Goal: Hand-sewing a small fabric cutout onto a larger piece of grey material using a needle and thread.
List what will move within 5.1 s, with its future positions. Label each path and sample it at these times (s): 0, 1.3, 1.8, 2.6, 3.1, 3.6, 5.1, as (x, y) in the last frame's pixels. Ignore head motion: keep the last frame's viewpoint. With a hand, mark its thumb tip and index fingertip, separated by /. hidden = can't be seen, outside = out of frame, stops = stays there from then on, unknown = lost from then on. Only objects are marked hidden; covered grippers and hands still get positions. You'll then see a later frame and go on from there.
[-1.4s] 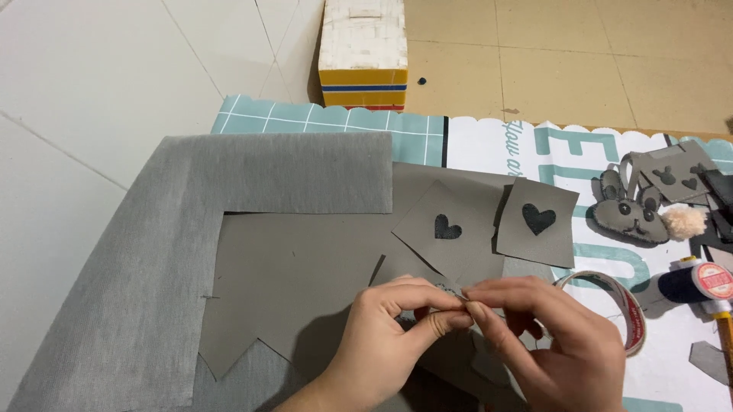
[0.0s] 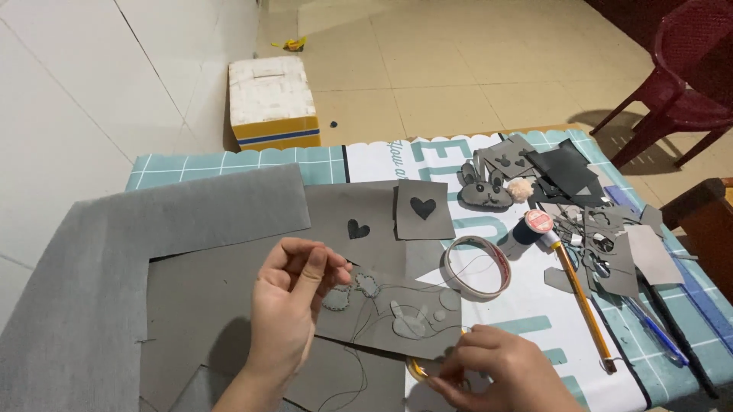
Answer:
orange-handled scissors: (419, 370) (476, 380) (583, 368) (586, 298) (567, 279) (556, 311) (489, 273)
length of black thread: (364, 326) (367, 320) (371, 318) (389, 315) (390, 316) (384, 308) (375, 300)
left hand: (322, 252)/(327, 258) (363, 273)/(364, 280) (356, 266)/(360, 270) (350, 261)/(353, 267) (350, 259)/(352, 265) (339, 251)/(343, 255) (362, 279)/(367, 275)
right hand: (431, 374)/(442, 370) outside/(500, 383) (552, 383)/(517, 329) (565, 294)/(564, 298) (551, 284)/(550, 284) (554, 327)/(591, 329) (380, 285)/(360, 242)

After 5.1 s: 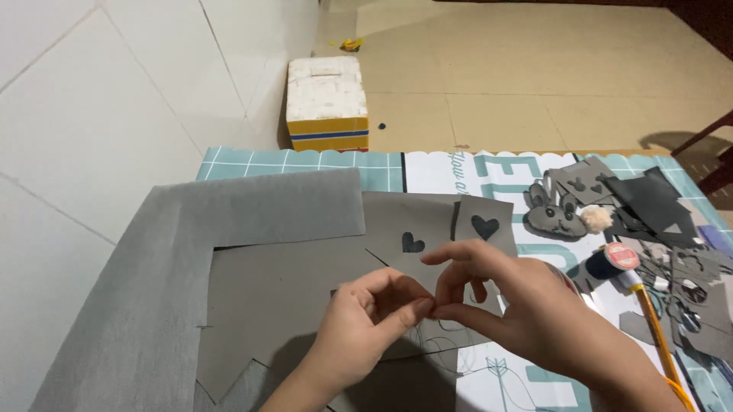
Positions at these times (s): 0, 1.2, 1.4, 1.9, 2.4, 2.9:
length of black thread: (438, 326) (435, 308) (437, 308) (434, 308) (435, 308) (408, 288)
sewing needle: (433, 304) (421, 290) (421, 289) (419, 285) (420, 284) (403, 278)
left hand: (427, 302)/(430, 298) (419, 291)/(417, 291) (419, 291)/(416, 290) (419, 289)/(414, 286) (420, 287)/(414, 283) (396, 275)/(398, 278)
right hand: (443, 311)/(427, 263) (431, 299)/(429, 302) (439, 290)/(434, 291) (432, 289)/(429, 294) (432, 290)/(429, 293) (420, 288)/(416, 279)

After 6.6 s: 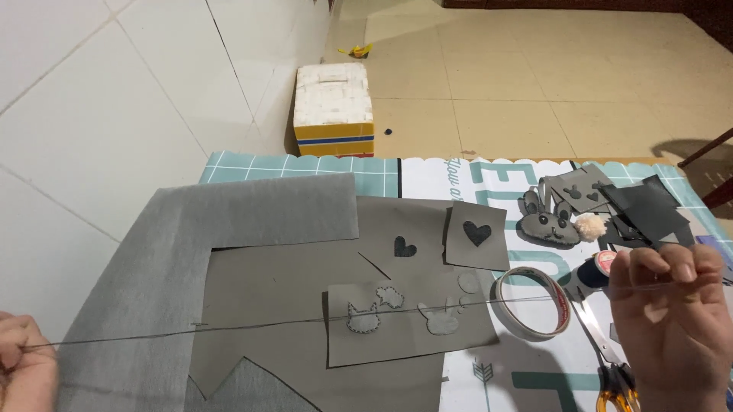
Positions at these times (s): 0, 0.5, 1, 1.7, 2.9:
length of black thread: (338, 316) (348, 322) (358, 329) (441, 375) (411, 403)
left hand: outside (55, 316)/(11, 313) (25, 333)/outside (358, 353)/(353, 283) (408, 383)/(413, 326)
right hand: (687, 267)/(698, 269) (716, 268)/(714, 272) (686, 283)/(689, 293) (445, 347)/(424, 329) (405, 389)/(414, 390)

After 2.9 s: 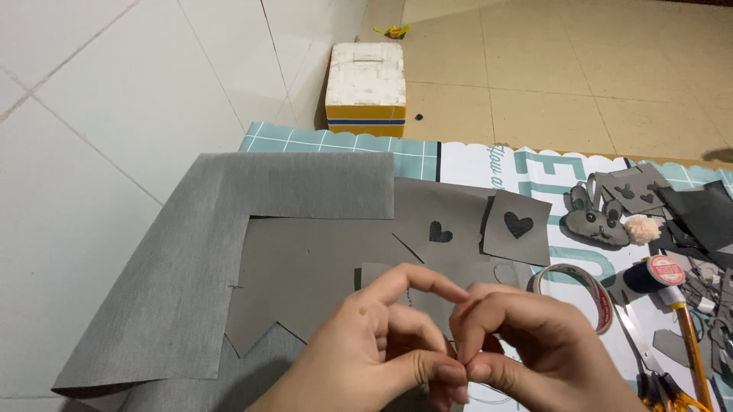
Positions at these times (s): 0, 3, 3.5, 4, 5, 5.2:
length of black thread: (467, 378) (510, 312) (482, 301) (437, 265) (335, 290) (336, 290)
sewing needle: hidden (316, 316) (290, 300) (195, 265) (231, 269) (231, 269)
left hand: (467, 357)/(467, 304) (313, 321)/(322, 315) (288, 304)/(300, 303) (181, 278)/(199, 258) (449, 333)/(460, 344) (440, 317)/(454, 329)
right hand: (466, 362)/(470, 365) (668, 263)/(682, 269) unknown

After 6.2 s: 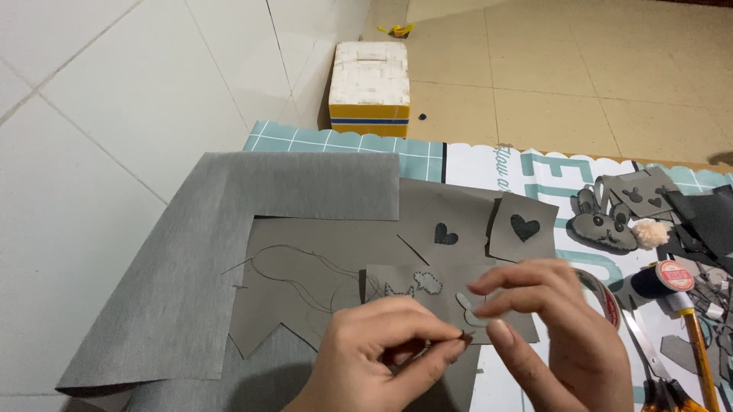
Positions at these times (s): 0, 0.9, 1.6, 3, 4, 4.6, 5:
left hand: (459, 343)/(461, 341) (460, 333)/(460, 336) (464, 343)/(466, 342) (445, 329)/(446, 325) (445, 344)/(450, 344) (449, 331)/(453, 332) (448, 331)/(453, 328)
right hand: (489, 323)/(476, 320) (470, 323)/(482, 347) (474, 324)/(474, 338) (449, 333)/(458, 335) (465, 330)/(469, 340) (461, 333)/(464, 326) (470, 328)/(474, 327)

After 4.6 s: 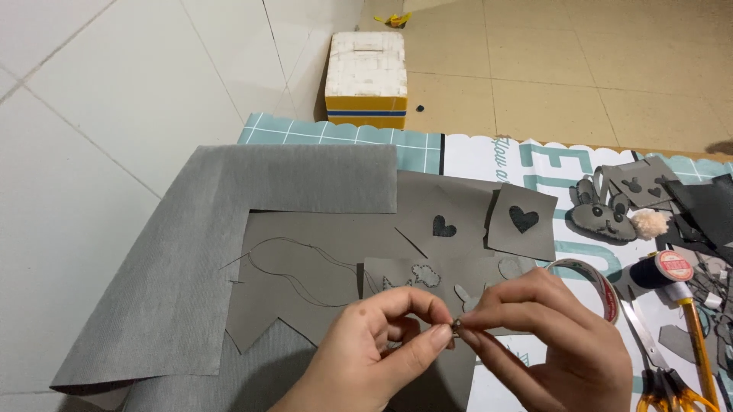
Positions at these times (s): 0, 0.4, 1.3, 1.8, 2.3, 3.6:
orange-handled scissors: (657, 363) (657, 363) (657, 363) (657, 363) (657, 363) (701, 398)
length of black thread: (338, 284) (338, 284) (336, 283) (338, 282) (337, 281) (378, 299)
left hand: (447, 329)/(451, 329) (446, 328)/(451, 326) (451, 330)/(458, 314) (447, 330)/(453, 321) (448, 336)/(452, 338) (518, 353)/(521, 349)
right hand: (459, 331)/(462, 324) (469, 325)/(472, 325) (464, 324)/(470, 321) (468, 320)/(476, 326) (452, 339)/(455, 318) outside

